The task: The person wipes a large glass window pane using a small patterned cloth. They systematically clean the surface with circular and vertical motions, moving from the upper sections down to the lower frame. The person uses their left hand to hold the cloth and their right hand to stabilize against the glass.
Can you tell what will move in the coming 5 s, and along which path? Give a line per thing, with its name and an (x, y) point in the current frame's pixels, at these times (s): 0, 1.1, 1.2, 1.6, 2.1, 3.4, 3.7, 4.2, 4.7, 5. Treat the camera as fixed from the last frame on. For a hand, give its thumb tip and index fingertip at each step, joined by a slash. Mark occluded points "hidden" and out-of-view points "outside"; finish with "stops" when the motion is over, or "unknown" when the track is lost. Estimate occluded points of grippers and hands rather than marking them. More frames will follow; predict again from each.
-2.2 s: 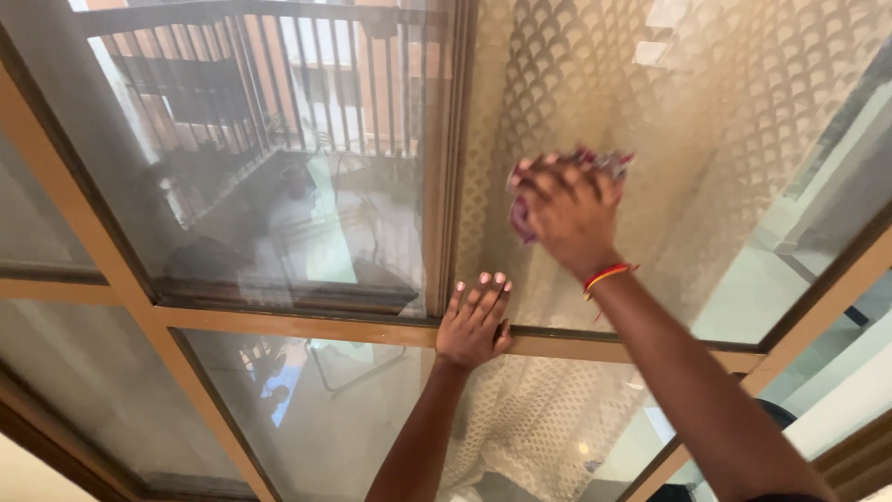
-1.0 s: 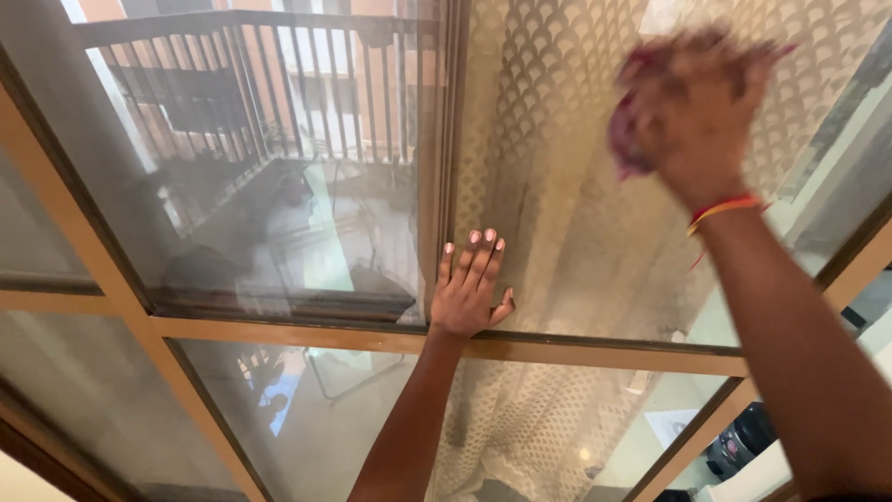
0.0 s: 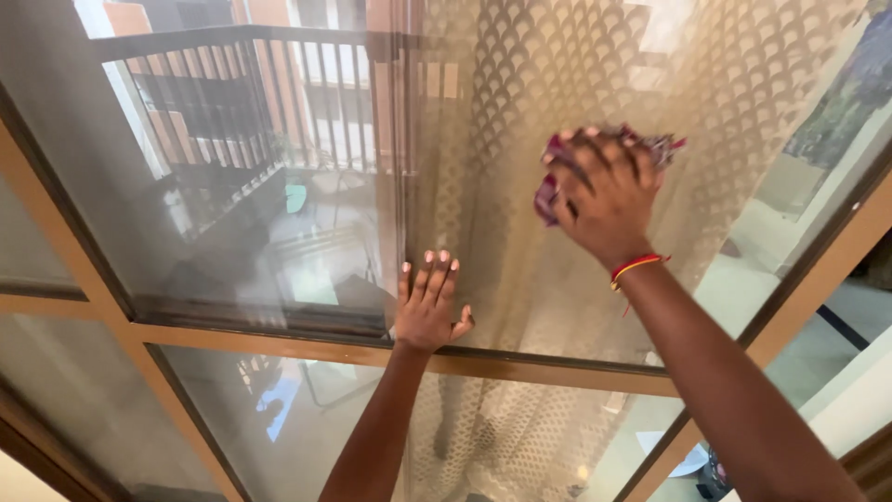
small maroon and grey checked cloth: (602, 167) (564, 304) (567, 306) (613, 260) (742, 82) (594, 334) (594, 317) (626, 166) (641, 111) (633, 140)
right hand: (564, 181)/(550, 162) (537, 338)/(520, 315) (545, 341)/(525, 318) (633, 259)/(578, 280) (705, 102)/(710, 63) (561, 349)/(562, 319) (564, 326)/(565, 293) (583, 177)/(604, 119) (590, 128)/(586, 111) (581, 155)/(579, 145)

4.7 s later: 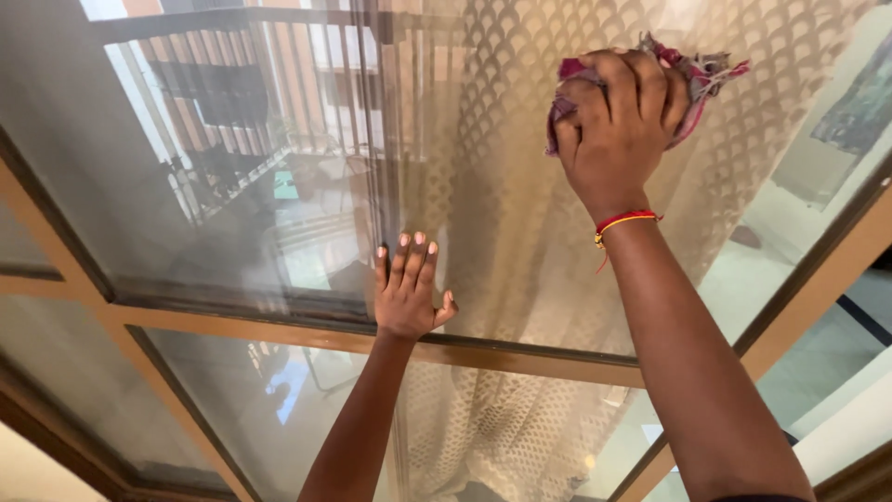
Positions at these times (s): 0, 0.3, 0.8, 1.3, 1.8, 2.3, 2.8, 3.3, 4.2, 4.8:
small maroon and grey checked cloth: (634, 92) (625, 123) (591, 207) (557, 327) (558, 257) (564, 184) (528, 291) (521, 302) (589, 141) (543, 243)
right hand: (580, 110)/(574, 91) (570, 139)/(567, 129) (533, 213)/(538, 214) (516, 337)/(514, 332) (517, 271)/(509, 263) (514, 193)/(507, 179) (486, 299)/(483, 295) (487, 322)/(479, 312) (535, 153)/(528, 138) (497, 250)/(494, 247)

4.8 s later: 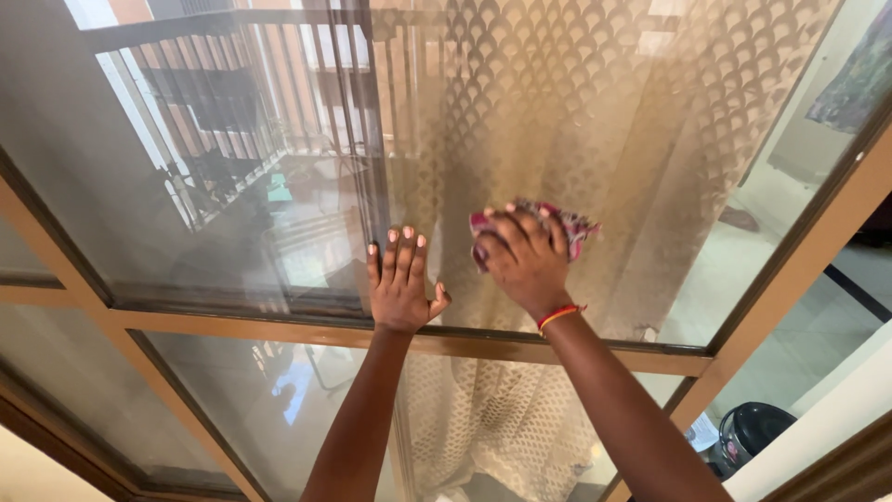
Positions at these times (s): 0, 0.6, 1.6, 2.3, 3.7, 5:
small maroon and grey checked cloth: (531, 231) (505, 294) (543, 160) (489, 278) (479, 227) (487, 244)
left hand: (438, 279)/(420, 237) (440, 279)/(422, 235) (437, 280)/(419, 238) (447, 282)/(420, 236) (504, 292)/(470, 227) (486, 289)/(475, 225)
right hand: (487, 241)/(484, 237) (475, 318)/(464, 304) (497, 168)/(494, 137) (446, 290)/(441, 271) (465, 220)/(459, 186) (520, 175)/(553, 104)

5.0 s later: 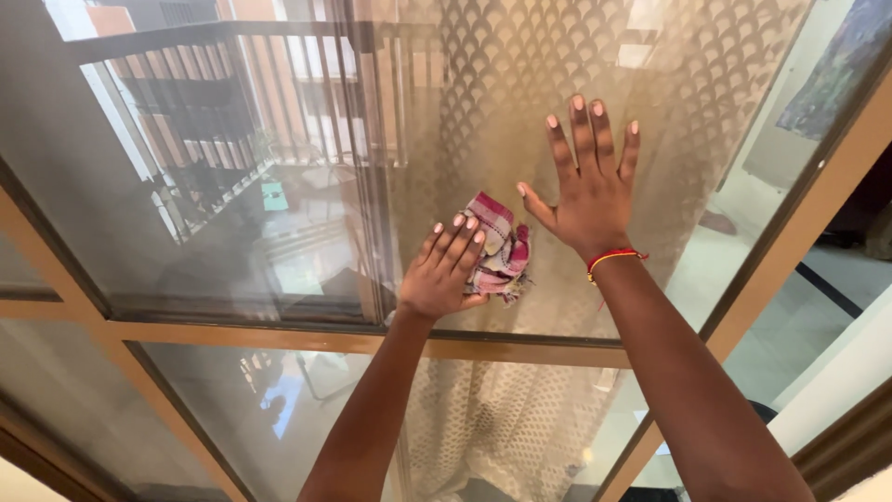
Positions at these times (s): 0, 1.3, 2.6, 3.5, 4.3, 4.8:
small maroon and grey checked cloth: (491, 251) (453, 203) (417, 269) (414, 170) (427, 252) (494, 131)
left hand: (491, 295)/(479, 233) (468, 227)/(473, 199) (422, 282)/(437, 267) (432, 182)/(420, 165) (443, 264)/(436, 249) (507, 142)/(501, 127)

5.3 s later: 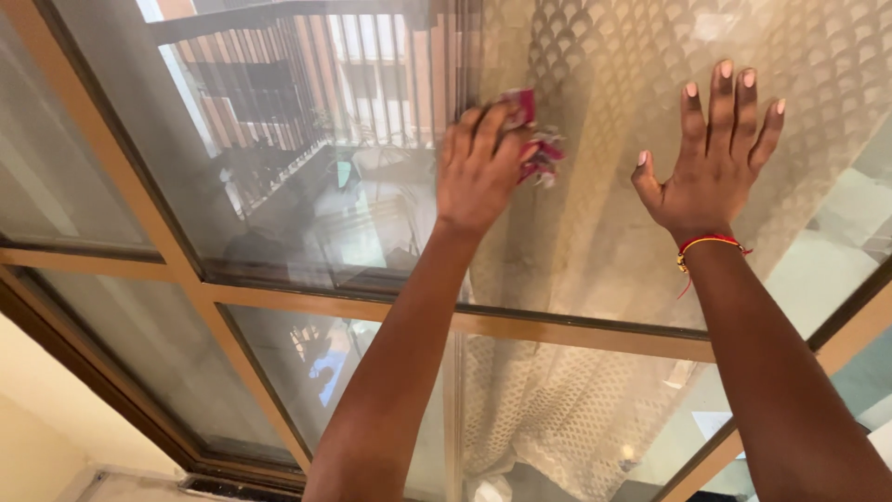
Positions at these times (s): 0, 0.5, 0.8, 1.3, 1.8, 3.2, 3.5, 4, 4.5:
small maroon and grey checked cloth: (519, 137) (452, 258) (498, 228) (518, 141) (474, 244) (547, 211) (538, 270) (537, 301) (539, 300)
left hand: (533, 145)/(522, 131) (461, 258)/(454, 241) (516, 237)/(506, 225) (532, 150)/(521, 135) (485, 249)/(480, 238) (555, 218)/(554, 209) (553, 277)/(548, 270) (544, 313)/(550, 302) (546, 311)/(551, 301)
right hand: (648, 151)/(689, 81) (647, 150)/(691, 77) (650, 150)/(697, 78) (651, 152)/(695, 81) (647, 153)/(690, 82) (650, 154)/(692, 88) (648, 156)/(691, 87) (649, 151)/(692, 82) (618, 190)/(671, 126)

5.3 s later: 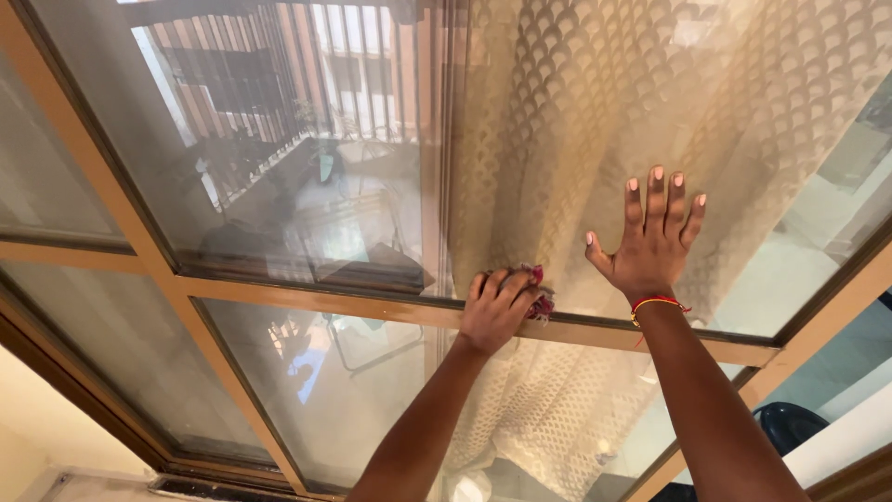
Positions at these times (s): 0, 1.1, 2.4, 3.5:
small maroon and grey checked cloth: (523, 291) (552, 279) (487, 207) (441, 145)
left hand: (530, 299)/(533, 288) (556, 290)/(560, 278) (498, 213)/(495, 202) (447, 159)/(444, 145)

